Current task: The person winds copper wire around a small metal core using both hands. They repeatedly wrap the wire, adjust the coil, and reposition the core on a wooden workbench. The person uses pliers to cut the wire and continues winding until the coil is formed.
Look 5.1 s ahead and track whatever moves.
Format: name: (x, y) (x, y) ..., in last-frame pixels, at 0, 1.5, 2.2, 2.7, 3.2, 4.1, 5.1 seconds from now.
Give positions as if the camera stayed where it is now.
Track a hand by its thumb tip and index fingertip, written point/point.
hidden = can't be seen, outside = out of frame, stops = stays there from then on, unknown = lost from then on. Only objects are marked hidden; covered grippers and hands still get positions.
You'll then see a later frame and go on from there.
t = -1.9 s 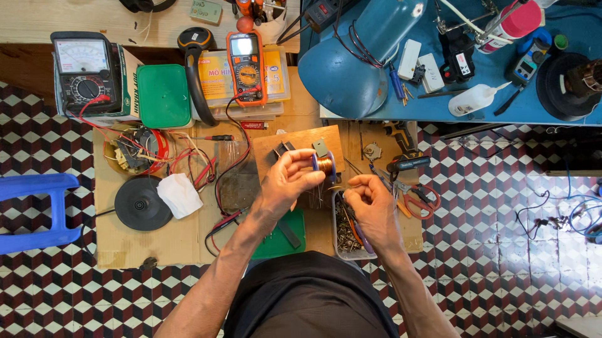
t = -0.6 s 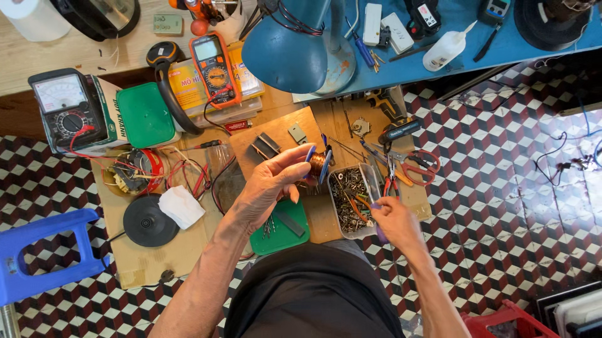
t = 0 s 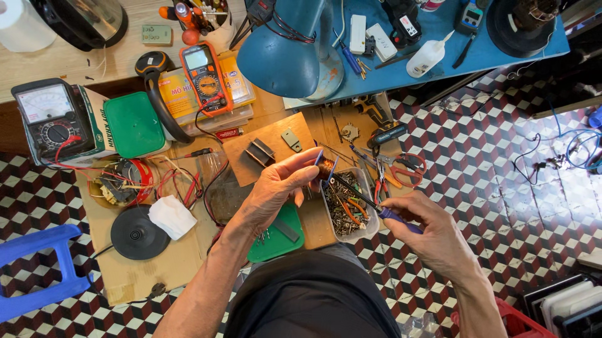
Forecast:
blue spool of copper wire: (325, 167) (350, 192) (351, 197) (344, 189) stops
purple-handled screwdriver: (392, 216) (344, 222) (328, 207) (326, 203) (322, 197) stops
left hand: (312, 172)/(321, 150) (310, 202)/(313, 189) (297, 205)/(302, 193) (296, 201)/(301, 194) (302, 203)/(307, 196) (318, 187)/(324, 183) (317, 185)/(318, 178)
right hand: (387, 222)/(383, 210) (346, 205)/(350, 196) (337, 206)/(348, 203) (307, 199)/(311, 197) (318, 194)/(313, 195) (323, 194)/(320, 194) (334, 182)/(334, 181)

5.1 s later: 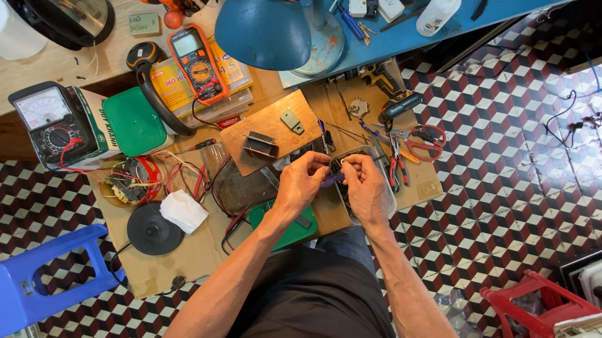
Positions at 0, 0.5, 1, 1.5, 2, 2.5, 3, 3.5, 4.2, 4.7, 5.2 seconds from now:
left hand: (326, 168)/(327, 160) (332, 172)/(323, 137) (325, 173)/(321, 148) (346, 165)/(344, 156) (335, 155)/(346, 151) (335, 153)/(346, 152) (335, 152)/(345, 153) (332, 152)/(347, 160) (342, 162)/(346, 160) (333, 174)/(316, 165) (284, 154)/(246, 130)
right hand: (344, 164)/(344, 162) (334, 155)/(346, 165) (347, 157)/(347, 163) (346, 148)/(344, 152) (347, 142)/(344, 146) (351, 151)/(341, 143) (354, 149)/(342, 146) (353, 150)/(340, 148) (345, 146)/(349, 153) (341, 153)/(341, 158) (295, 157)/(293, 159)

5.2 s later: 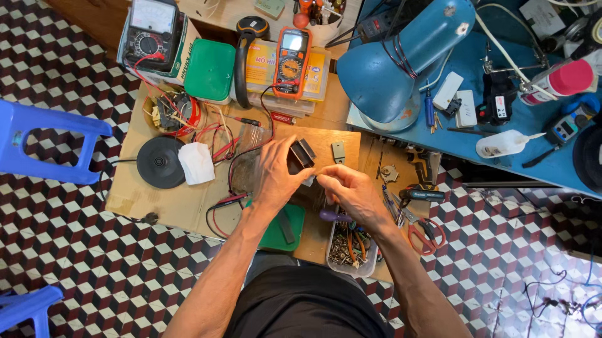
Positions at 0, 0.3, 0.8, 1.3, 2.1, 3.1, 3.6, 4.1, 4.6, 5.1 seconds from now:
black transformer bobbin core: (301, 155) (305, 167) (321, 200) (336, 177) (328, 158) (321, 141) (320, 141) (325, 145) (323, 147) (334, 148)
left hand: (311, 171)/(295, 135) (308, 184)/(309, 146) (306, 218)/(331, 180) (324, 198)/(331, 153) (323, 189)/(318, 142) (309, 154)/(306, 130) (316, 166)/(305, 144) (318, 171)/(307, 149) (321, 171)/(307, 152) (325, 176)/(320, 134)
right hand: (323, 178)/(318, 180) (325, 163)/(318, 170) (375, 163)/(367, 168) (390, 190)/(414, 164) (329, 178)/(327, 157) (325, 192)/(325, 171) (334, 189)/(329, 180) (327, 176)/(326, 166) (327, 184)/(332, 167) (342, 179)/(343, 172)

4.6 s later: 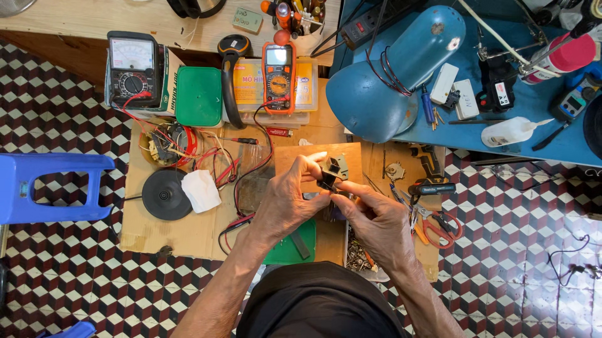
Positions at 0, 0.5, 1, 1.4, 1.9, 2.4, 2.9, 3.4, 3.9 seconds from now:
black transformer bobbin core: (329, 175) (341, 176) (343, 175) (339, 171) (336, 173) (338, 176) (343, 190) (336, 180) (339, 182)
left hand: (330, 192)/(313, 174) (335, 197)/(324, 154) (348, 202)/(329, 165) (343, 199)/(325, 169) (337, 200)/(316, 165) (329, 199)/(324, 175) (330, 199)/(328, 178) (321, 188)/(327, 175) (322, 187)/(331, 178)
right hand: (339, 202)/(342, 183) (354, 197)/(354, 190) (355, 204)/(356, 193) (355, 212)/(355, 201) (348, 212)/(351, 202) (346, 212)/(347, 204) (347, 218)/(346, 207) (346, 208)/(343, 194) (347, 206)/(342, 192)

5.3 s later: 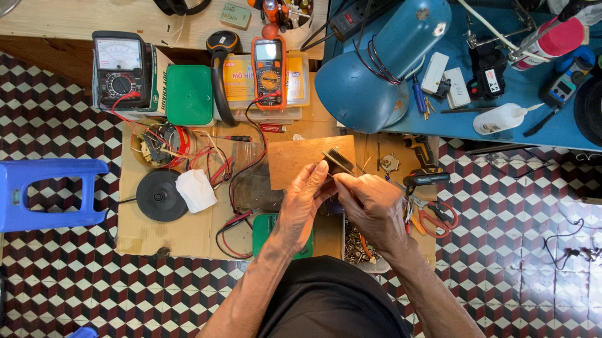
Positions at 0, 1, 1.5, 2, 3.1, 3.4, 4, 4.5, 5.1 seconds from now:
black transformer bobbin core: (338, 164) (328, 160) (325, 160) (325, 164) (339, 161) (335, 158) (329, 156) (331, 155) (330, 160)
left hand: (321, 168)/(334, 168) (310, 164)/(321, 159) (307, 164)/(320, 158) (306, 163)/(316, 148) (326, 167)/(331, 141) (328, 181)/(327, 143) (317, 167)/(323, 143) (315, 164)/(319, 146) (312, 163)/(323, 151)
right hand: (340, 183)/(340, 174) (348, 182)/(348, 182) (342, 180)/(344, 185) (338, 182)/(335, 175) (345, 185)/(336, 194) (343, 178)/(344, 189) (336, 171)/(331, 176) (332, 170)/(335, 178) (331, 171)/(337, 179)

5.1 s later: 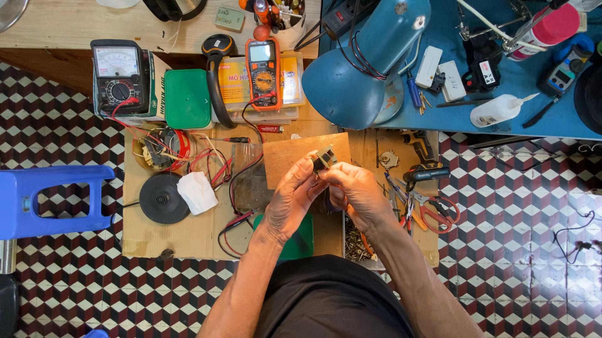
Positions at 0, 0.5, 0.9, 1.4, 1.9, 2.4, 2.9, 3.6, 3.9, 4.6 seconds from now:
left hand: (306, 164)/(317, 153) (305, 164)/(318, 155) (303, 164)/(319, 159) (290, 154)/(318, 159) (290, 154)/(323, 167) (297, 150)/(331, 174) (324, 167)/(334, 160) (317, 167)/(324, 152) stops
right hand: (325, 172)/(331, 180) (326, 174)/(336, 183) (325, 174)/(332, 182) (326, 176)/(328, 182) (327, 173)/(328, 165) (335, 173)/(335, 173) (339, 168)/(335, 165) (336, 172)/(328, 161) (334, 172)/(327, 162) (336, 172)/(332, 168)

